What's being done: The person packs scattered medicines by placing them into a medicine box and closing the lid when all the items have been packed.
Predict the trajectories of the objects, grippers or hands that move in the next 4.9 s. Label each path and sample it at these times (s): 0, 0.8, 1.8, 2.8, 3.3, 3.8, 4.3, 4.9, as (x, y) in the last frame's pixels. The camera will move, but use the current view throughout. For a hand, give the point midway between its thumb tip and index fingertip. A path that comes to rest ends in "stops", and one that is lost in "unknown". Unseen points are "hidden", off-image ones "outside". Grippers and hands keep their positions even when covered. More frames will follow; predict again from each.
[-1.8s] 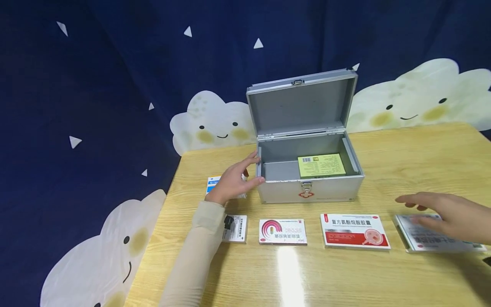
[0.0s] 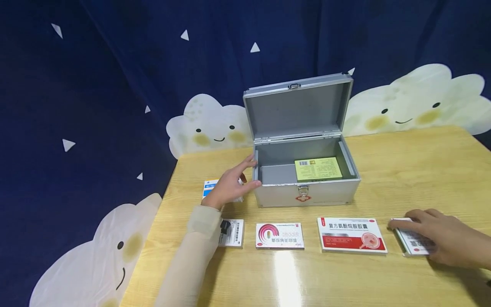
white and blue medicine box: (427, 238) (425, 237) (421, 197) (411, 182) (410, 179) (407, 178) (399, 174) (389, 166)
right hand: (410, 239) (413, 238) (404, 199) (394, 185) (393, 182) (389, 181) (384, 178) (374, 169)

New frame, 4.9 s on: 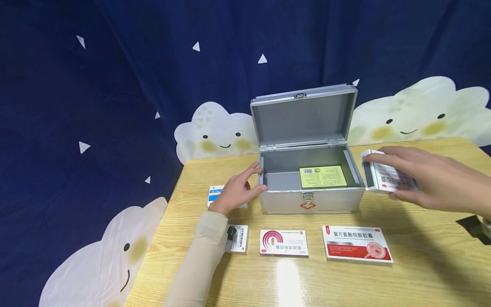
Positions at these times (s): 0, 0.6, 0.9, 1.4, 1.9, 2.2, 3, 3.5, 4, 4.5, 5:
white and blue medicine box: (394, 174) (372, 164) (353, 164) (338, 165) (325, 161) (314, 166) (302, 164) (296, 167) (294, 167) (299, 169) (304, 172)
right hand: (378, 177) (356, 167) (340, 167) (325, 169) (309, 166) (299, 171) (290, 167) (286, 171) (286, 171) (292, 171) (296, 175)

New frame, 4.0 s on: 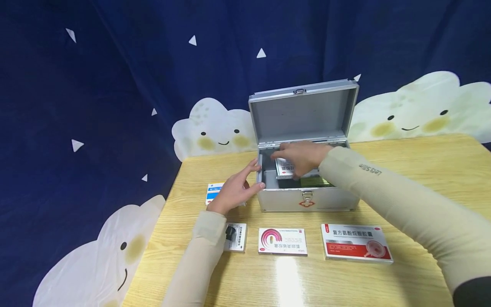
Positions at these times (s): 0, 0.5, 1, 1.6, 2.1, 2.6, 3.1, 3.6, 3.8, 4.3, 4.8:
white and blue medicine box: (294, 165) (299, 167) (303, 170) (310, 172) (314, 171) (315, 174) (315, 173) (322, 170) stops
right hand: (285, 169) (291, 169) (295, 173) (302, 173) (307, 172) (308, 172) (308, 170) (298, 159) (300, 155) (308, 159) (324, 181)

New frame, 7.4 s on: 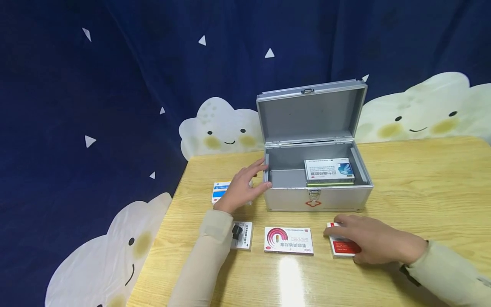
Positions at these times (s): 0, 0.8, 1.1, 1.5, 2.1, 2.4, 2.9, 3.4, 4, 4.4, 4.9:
red and white medicine box: (355, 241) (356, 241) (353, 240) (352, 234) (361, 224) (366, 216) (368, 199) (361, 176) (351, 168) (339, 164) (336, 162)
right hand: (341, 245) (342, 246) (340, 243) (338, 239) (344, 228) (349, 220) (349, 203) (344, 183) (334, 176) (323, 171) (320, 167)

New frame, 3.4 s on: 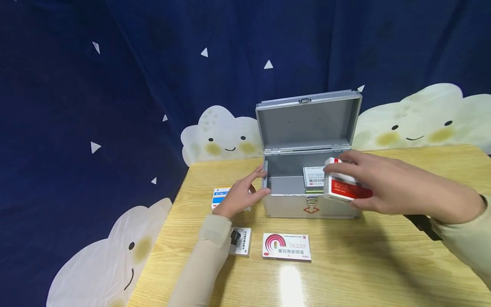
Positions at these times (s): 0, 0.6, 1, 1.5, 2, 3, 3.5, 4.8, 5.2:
red and white medicine box: (354, 182) (344, 175) (333, 170) (331, 168) (323, 170) (312, 174) (310, 172) (315, 172) (319, 171)
right hand: (339, 189) (329, 182) (319, 177) (316, 173) (310, 173) (301, 176) (303, 174) (306, 175) (311, 174)

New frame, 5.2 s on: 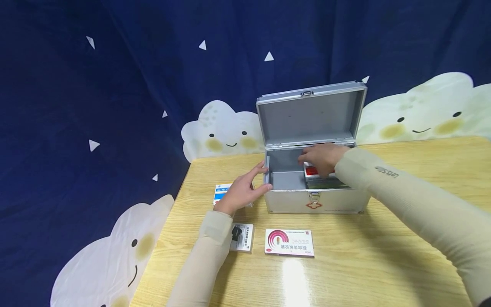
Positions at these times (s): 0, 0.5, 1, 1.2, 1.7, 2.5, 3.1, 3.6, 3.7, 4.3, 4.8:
right hand: (314, 169) (312, 169) (313, 168) (313, 167) (315, 168) (322, 154) (315, 165) (317, 181) (316, 187) (305, 215) (293, 238)

